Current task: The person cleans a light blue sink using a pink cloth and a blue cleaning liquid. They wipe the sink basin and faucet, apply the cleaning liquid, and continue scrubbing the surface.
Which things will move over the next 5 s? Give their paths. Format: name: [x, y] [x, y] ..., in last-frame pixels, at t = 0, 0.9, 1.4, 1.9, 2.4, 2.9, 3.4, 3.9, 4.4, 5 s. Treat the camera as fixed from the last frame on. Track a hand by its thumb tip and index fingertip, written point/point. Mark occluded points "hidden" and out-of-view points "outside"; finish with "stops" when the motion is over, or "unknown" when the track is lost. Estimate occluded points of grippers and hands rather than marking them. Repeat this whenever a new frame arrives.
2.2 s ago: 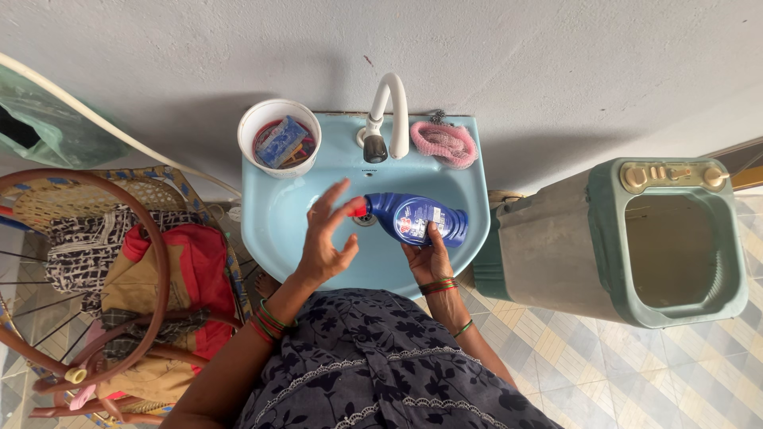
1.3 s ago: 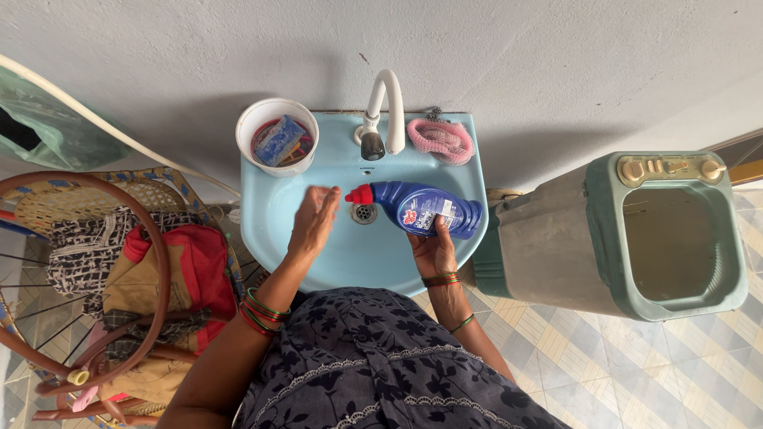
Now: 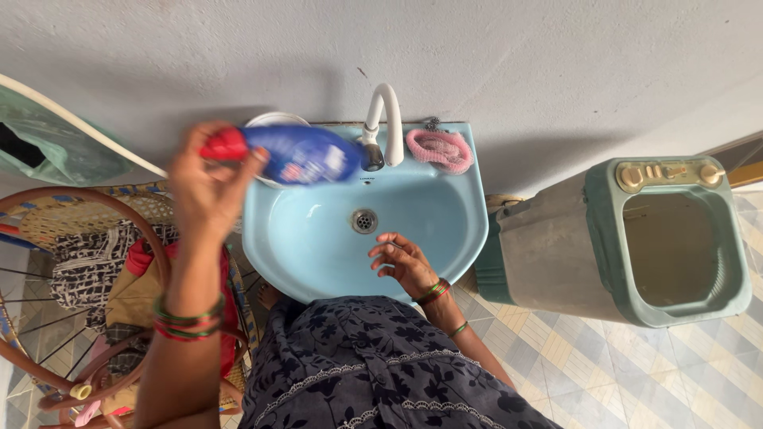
blue cleaner bottle with red cap: [296, 155] [266, 113] [268, 109] [182, 104] [102, 109] [109, 107] [230, 112] [237, 112] stops
white plastic tub: [278, 133] [278, 133] [298, 125] [223, 119] [146, 121] [157, 121] [262, 130] [270, 130] stops
pink scrubbing cloth: [439, 148] [438, 131] [430, 146] [324, 153] [305, 179] [258, 199] [277, 243] [445, 238] [443, 215] [408, 137]
left hand: [261, 149]/[235, 128] [250, 113]/[231, 106] [275, 153]/[263, 135] [205, 165]/[199, 140] [151, 180]/[133, 144] [159, 173]/[148, 144] [247, 156]/[231, 125] [229, 167]/[215, 155] [235, 197]/[227, 185] [240, 200]/[237, 193]
right hand: [389, 246]/[380, 241] [439, 164]/[435, 135] [428, 159]/[406, 150] [335, 167]/[323, 146] [317, 179]/[304, 182] [282, 206]/[252, 204] [298, 249]/[266, 254] [451, 248]/[434, 235] [450, 223]/[437, 207] [406, 157]/[402, 142]

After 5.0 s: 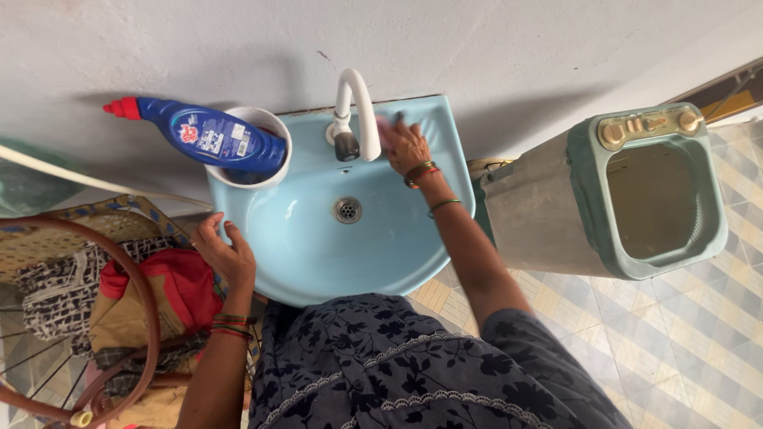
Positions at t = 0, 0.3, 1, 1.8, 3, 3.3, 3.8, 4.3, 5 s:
pink scrubbing cloth: [392, 132] [401, 118] [351, 186] [288, 219] [415, 218] [388, 260] [446, 130] [396, 129] [392, 158]
left hand: [229, 224]/[224, 217] [233, 227]/[227, 220] [235, 229]/[229, 222] [235, 230]/[228, 224] [224, 229]/[220, 220] [230, 228]/[227, 219] [238, 228]/[236, 220] stops
right hand: [392, 151]/[386, 137] [402, 135]/[398, 111] [359, 175]/[362, 172] [294, 208]/[309, 194] [415, 227]/[415, 220] [400, 259]/[394, 250] [443, 150]/[440, 122] [407, 142]/[397, 127] [387, 159]/[377, 156]

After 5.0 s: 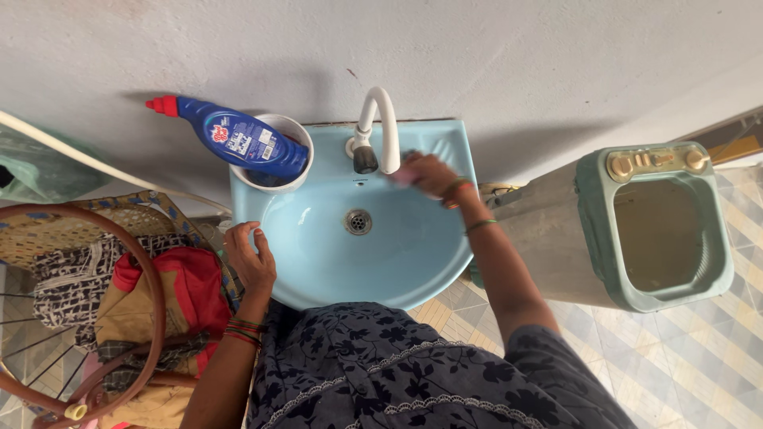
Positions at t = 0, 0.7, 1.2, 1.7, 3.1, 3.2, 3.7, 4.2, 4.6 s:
pink scrubbing cloth: [408, 173] [439, 148] [427, 149] [396, 142] [415, 144] [400, 152] [459, 165] [437, 142] [404, 163]
right hand: [403, 174]/[393, 170] [437, 166]/[436, 148] [428, 162]/[429, 151] [383, 168]/[376, 137] [400, 162]/[396, 136] [387, 164]/[376, 143] [462, 182]/[461, 164] [440, 160]/[440, 141] [391, 181]/[377, 156]

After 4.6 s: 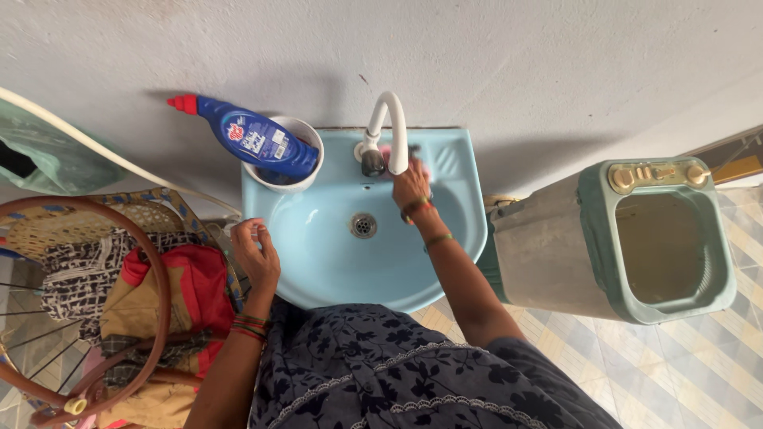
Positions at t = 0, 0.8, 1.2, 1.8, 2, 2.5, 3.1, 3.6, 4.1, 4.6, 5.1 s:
blue cleaner bottle with red cap: [254, 138] [214, 152] [127, 192] [163, 185] [199, 167] [250, 129] [239, 117] stops
white plastic tub: [285, 155] [250, 163] [176, 200] [207, 192] [237, 180] [282, 146] [270, 138] stops
pink scrubbing cloth: [412, 164] [336, 192] [297, 138] [306, 136] [320, 151] [415, 185] [302, 207] [415, 187] [307, 233] [402, 254] [379, 274]
left hand: [261, 223]/[260, 219] [226, 193]/[213, 168] [158, 233]/[139, 210] [185, 225]/[166, 195] [212, 205]/[204, 178] [262, 164]/[246, 141] [241, 185]/[233, 176] [252, 198]/[244, 187] [254, 213]/[247, 199] [259, 222]/[257, 212] [258, 221]/[258, 214]
right hand: [400, 182]/[386, 156] [359, 206]/[342, 182] [307, 159]/[290, 133] [314, 148]/[298, 141] [334, 163]/[309, 148] [418, 204]/[419, 183] [303, 204]/[312, 189] [415, 176]/[420, 178] [309, 248]/[313, 220] [401, 264]/[396, 254] [384, 284]/[383, 276]

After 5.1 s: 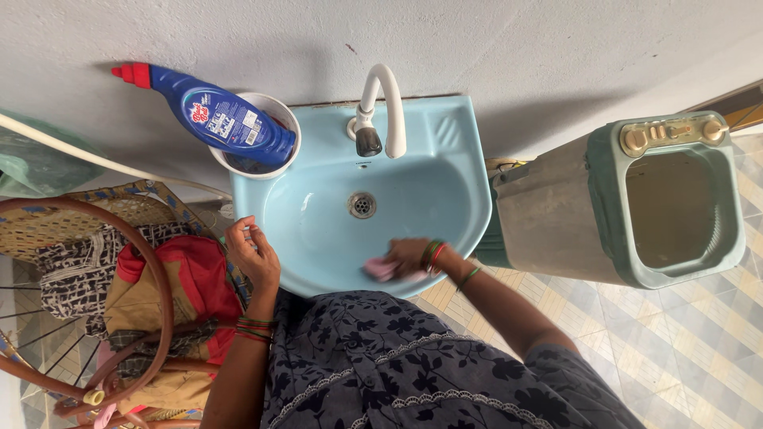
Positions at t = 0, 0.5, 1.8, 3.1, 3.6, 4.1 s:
pink scrubbing cloth: [383, 268] [388, 199] [381, 265] [301, 222] [382, 234] [410, 210]
left hand: [254, 225]/[253, 218] [257, 226]/[255, 219] [250, 220]/[234, 206] [247, 222]/[230, 205] [252, 216]/[237, 202] [252, 221]/[237, 210]
right hand: [388, 279]/[388, 269] [389, 207]/[392, 197] [381, 270]/[372, 255] [295, 241]/[290, 227] [375, 236]/[385, 232] [402, 210]/[412, 206]

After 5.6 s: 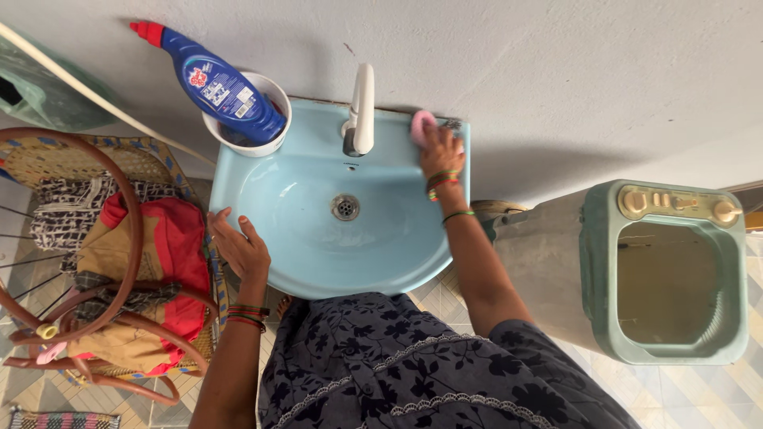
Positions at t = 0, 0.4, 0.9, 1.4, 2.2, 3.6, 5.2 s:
pink scrubbing cloth: [427, 130] [428, 131] [397, 152] [390, 160] [396, 165] [405, 153] [383, 172]
left hand: [242, 216]/[229, 210] [253, 213]/[238, 203] [279, 218]/[271, 205] [265, 215]/[267, 210] [263, 216]/[270, 216] [266, 220]/[277, 224] [287, 220]/[299, 231]
right hand: [424, 152]/[422, 124] [422, 156]/[422, 127] [406, 172]/[394, 148] [400, 168]/[396, 155] [401, 169]/[388, 165] [409, 177]/[402, 151] [389, 163]/[381, 169]

